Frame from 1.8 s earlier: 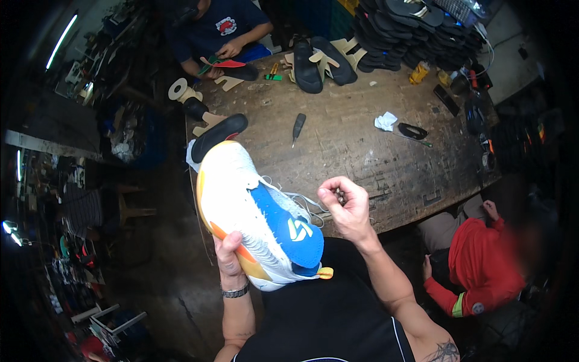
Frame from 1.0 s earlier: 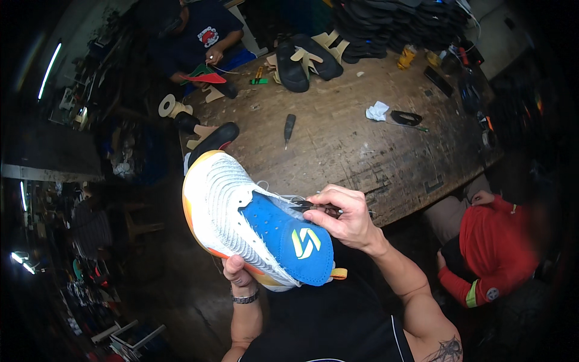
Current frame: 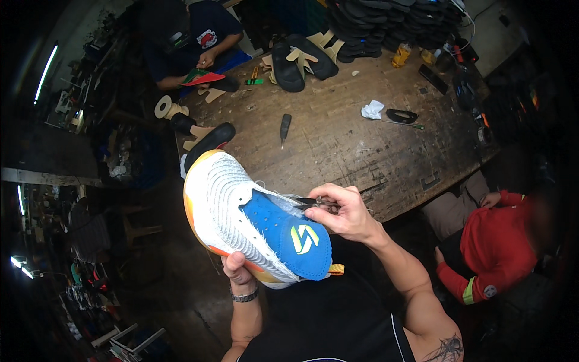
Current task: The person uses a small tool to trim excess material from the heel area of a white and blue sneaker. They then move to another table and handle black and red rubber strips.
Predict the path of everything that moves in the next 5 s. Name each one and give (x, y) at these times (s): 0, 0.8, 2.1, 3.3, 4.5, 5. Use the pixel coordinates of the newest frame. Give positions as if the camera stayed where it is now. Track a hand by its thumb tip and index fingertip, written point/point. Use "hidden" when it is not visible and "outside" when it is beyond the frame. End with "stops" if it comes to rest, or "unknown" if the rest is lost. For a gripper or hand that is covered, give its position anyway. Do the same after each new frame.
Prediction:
left hand: (234, 255)/(238, 213) (235, 252)/(240, 211) (235, 248)/(245, 207) (238, 248)/(248, 206) (228, 243)/(245, 203) (229, 247)/(245, 202)
right hand: (308, 213)/(310, 202) (312, 213)/(312, 202) (314, 214)/(317, 202) stops

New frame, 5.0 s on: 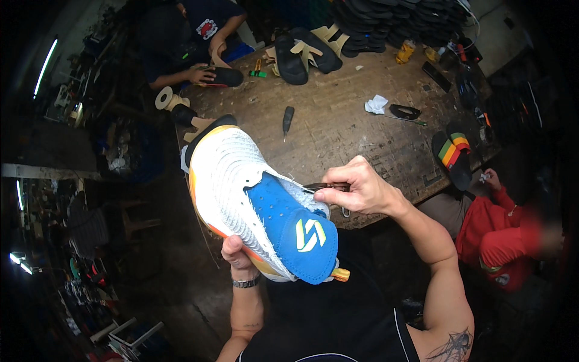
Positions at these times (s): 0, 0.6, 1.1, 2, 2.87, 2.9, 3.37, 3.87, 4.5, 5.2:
white and blue sneaker: (259, 206) (258, 209) (259, 207) (261, 208) (268, 209) (268, 209) (267, 209) (261, 210) (261, 216) (269, 217)
black thread snips: (327, 187) (329, 189) (327, 191) (320, 187) (317, 186) (316, 186) (315, 185) (322, 164) (320, 165) (304, 175)
left hand: (232, 240)/(248, 194) (224, 238)/(247, 195) (233, 238)/(250, 194) (233, 235)/(253, 195) (245, 233)/(253, 193) (245, 233)/(253, 193) (245, 233)/(251, 194) (242, 230)/(249, 192) (250, 233)/(242, 195) (252, 232)/(250, 195)
right hand: (318, 197)/(327, 194) (322, 200)/(333, 196) (320, 201)/(328, 197) (315, 197)/(324, 194) (310, 198)/(318, 192) (309, 198)/(318, 192) (308, 195)/(318, 193) (310, 178)/(311, 171) (309, 173)/(316, 172) (291, 182)/(295, 184)

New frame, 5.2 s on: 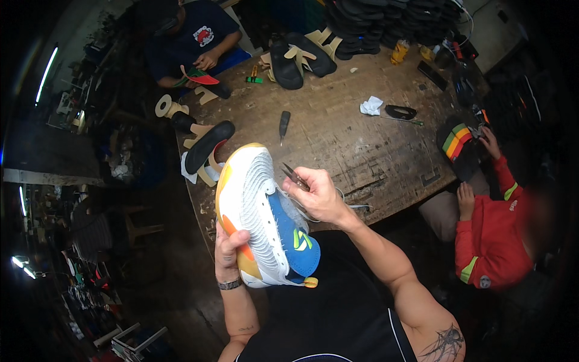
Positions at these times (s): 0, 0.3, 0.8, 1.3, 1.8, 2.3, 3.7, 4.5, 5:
white and blue sneaker: (262, 219) (253, 219) (259, 214) (263, 216) (260, 214) (259, 214) (263, 213) (272, 212) (265, 210)
black thread snips: (296, 177) (314, 170) (275, 192) (280, 187) (277, 186) (270, 182) (329, 192) (320, 165) (315, 200)
left hand: (245, 233)/(245, 197) (229, 239)/(244, 201) (238, 236)/(242, 197) (251, 227)/(248, 194) (244, 228)/(240, 192) (249, 227)/(242, 195) (242, 240)/(256, 198) (257, 237)/(256, 195) (243, 234)/(250, 193)
right hand: (283, 184)/(287, 187) (299, 174)/(306, 177) (278, 198)/(278, 186) (281, 193)/(282, 184) (275, 191)/(278, 181) (277, 186)/(277, 179) (301, 201)/(303, 191) (308, 181)/(306, 190) (311, 211)/(316, 189)

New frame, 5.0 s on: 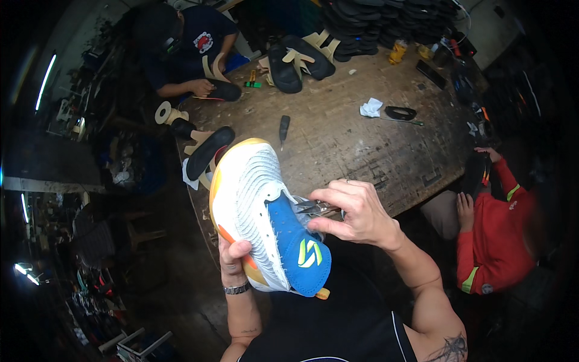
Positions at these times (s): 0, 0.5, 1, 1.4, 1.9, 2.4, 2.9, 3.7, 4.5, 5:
white and blue sneaker: (267, 218) (268, 219) (263, 219) (264, 222) (269, 221) (267, 220) (264, 218) (258, 227) (254, 229) (272, 227)
black thread snips: (317, 208) (314, 207) (318, 204) (312, 199) (309, 196) (307, 194) (298, 192) (305, 190) (321, 204) (329, 212)
left hand: (246, 243)/(252, 202) (247, 244)/(251, 202) (242, 244)/(249, 203) (241, 248)/(250, 206) (248, 246)/(252, 204) (245, 243)/(251, 201) (241, 239)/(251, 200) (237, 239)/(242, 208) (231, 247)/(239, 216) (244, 231)/(259, 208)
right hand: (313, 220)/(317, 197) (317, 216)/(316, 198) (316, 212)/(316, 199) (310, 207)/(310, 190) (309, 206)/(309, 188) (306, 202)/(308, 186) (298, 198)/(303, 190) (297, 199)/(299, 202) (286, 225)/(298, 214) (313, 224)/(328, 222)

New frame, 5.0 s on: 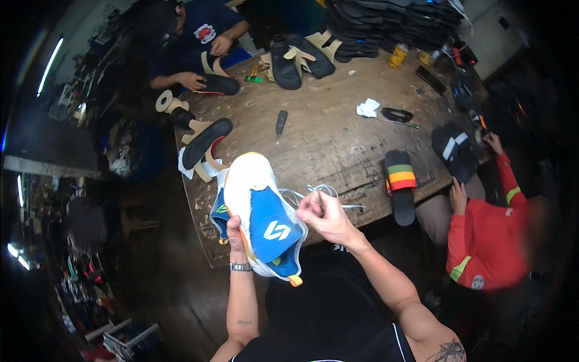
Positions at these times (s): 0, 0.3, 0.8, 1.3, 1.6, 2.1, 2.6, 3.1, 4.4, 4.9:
white and blue sneaker: (261, 215) (260, 217) (246, 239) (256, 259) (269, 237) (254, 217) (257, 219) (258, 215) (230, 201) (233, 199)
black thread snips: (319, 203) (312, 212) (297, 230) (291, 231) (287, 231) (267, 225) (289, 251) (282, 248) (260, 259) (258, 258)
left hand: (234, 217)/(251, 196) (232, 208)/(258, 196) (237, 225)/(269, 233) (256, 224)/(281, 232) (248, 221)/(267, 211) (237, 226)/(247, 204) (239, 227)/(249, 211) (239, 226)/(246, 202) (215, 235)/(213, 198) (217, 232)/(216, 199)
right hand: (302, 213)/(318, 213) (333, 205)/(341, 208) (278, 229)/(289, 225) (279, 242)/(277, 236) (264, 229)/(266, 229) (252, 225)/(259, 232) (271, 240)/(272, 244) (265, 248)/(266, 248) (248, 262)/(258, 250) (247, 263)/(254, 252)

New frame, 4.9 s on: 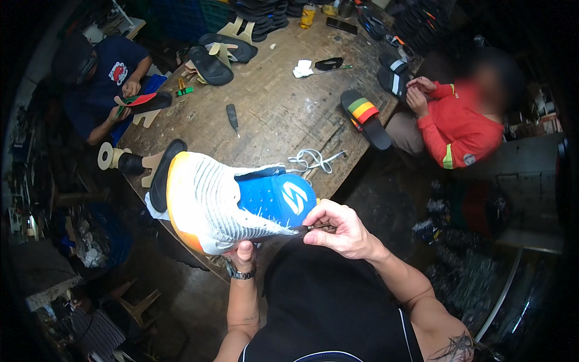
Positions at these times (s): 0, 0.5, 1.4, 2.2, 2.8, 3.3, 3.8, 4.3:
white and blue sneaker: (239, 201) (233, 205) (235, 205) (234, 206) (237, 202) (238, 206) (231, 208) (228, 217)
black thread snips: (313, 229) (312, 227) (315, 228) (317, 230) (318, 230) (317, 228) (311, 229) (308, 240)
left hand: (244, 243)/(220, 213) (238, 241)/(211, 213) (243, 244)/(217, 209) (238, 244)/(207, 215) (243, 241)/(205, 211) (245, 243)/(206, 218) (237, 246)/(209, 216) (239, 256)/(231, 211)
right hand: (306, 241)/(305, 227) (305, 236)/(304, 225) (309, 237)/(305, 228) (309, 241)/(302, 232) (307, 241)/(300, 230) (305, 237)/(302, 226) (305, 237)/(301, 223) (302, 251)/(303, 239)

